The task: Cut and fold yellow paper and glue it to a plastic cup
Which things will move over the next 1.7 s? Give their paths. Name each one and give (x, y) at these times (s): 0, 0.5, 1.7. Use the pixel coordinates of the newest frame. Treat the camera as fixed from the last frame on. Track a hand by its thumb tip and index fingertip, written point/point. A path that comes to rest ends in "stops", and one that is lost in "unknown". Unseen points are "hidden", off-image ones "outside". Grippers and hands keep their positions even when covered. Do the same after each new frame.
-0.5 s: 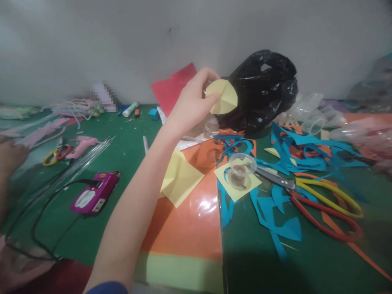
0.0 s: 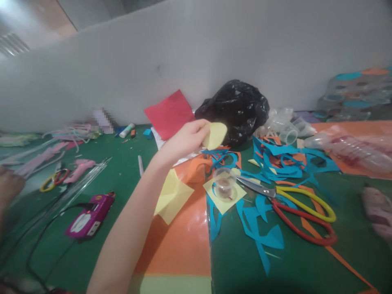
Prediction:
yellow paper circle: (214, 135) (242, 154) (230, 175)
left hand: (212, 131)/(210, 137) (232, 140)/(230, 150) (218, 177)/(195, 180)

